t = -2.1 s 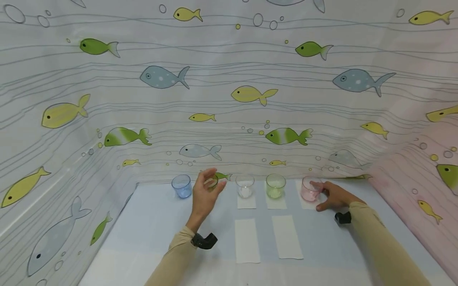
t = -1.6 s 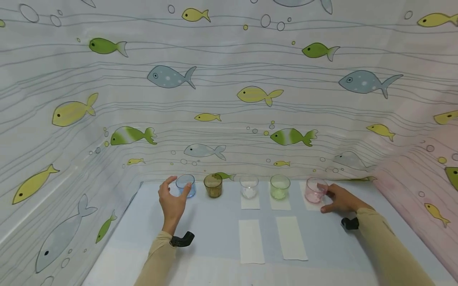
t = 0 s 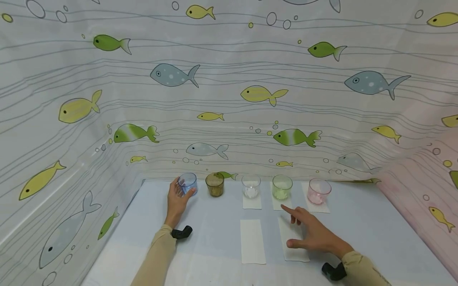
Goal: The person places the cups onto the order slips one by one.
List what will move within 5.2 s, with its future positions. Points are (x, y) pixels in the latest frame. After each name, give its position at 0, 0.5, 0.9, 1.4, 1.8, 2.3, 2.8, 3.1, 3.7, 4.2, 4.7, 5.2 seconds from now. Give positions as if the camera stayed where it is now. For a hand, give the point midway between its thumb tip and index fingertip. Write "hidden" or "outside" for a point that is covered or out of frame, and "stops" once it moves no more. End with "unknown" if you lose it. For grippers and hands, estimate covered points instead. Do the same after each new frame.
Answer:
blue translucent cup: (188, 184) (189, 185) (189, 187) (191, 187) (193, 185) (196, 181) (202, 178) (214, 185) (249, 219) (253, 227) (252, 231) (253, 233)
left hand: (182, 183) (183, 184) (184, 186) (185, 186) (187, 183) (191, 179) (197, 177) (210, 186) (247, 219) (251, 228) (249, 231) (250, 234)
right hand: (280, 226) (257, 237) (257, 241) (256, 242) (255, 241) (255, 241) (255, 241) (255, 242) (256, 242) stops

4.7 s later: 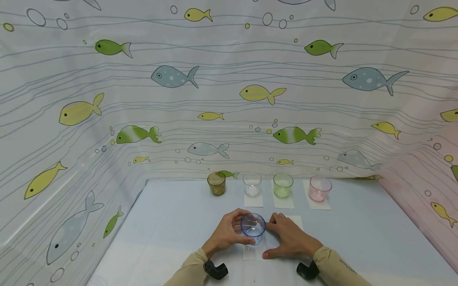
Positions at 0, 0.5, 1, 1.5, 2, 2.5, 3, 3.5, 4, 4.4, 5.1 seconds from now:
left hand: (250, 229) (250, 231) (250, 231) (250, 232) (250, 233) (250, 233) (240, 226) (199, 196) (200, 185) (210, 180) (214, 181)
right hand: (259, 243) (258, 243) (258, 241) (259, 238) (287, 228) (295, 236) stops

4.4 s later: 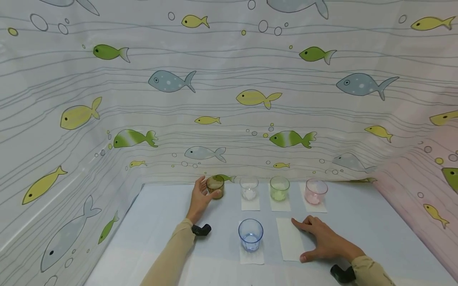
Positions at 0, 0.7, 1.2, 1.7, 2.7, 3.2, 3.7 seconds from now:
brown translucent cup: (215, 188) (216, 190) (221, 192) (236, 192) (284, 217) (292, 222) (294, 229)
left hand: (207, 183) (211, 185) (216, 187) (231, 187) (281, 215) (290, 218) (293, 224)

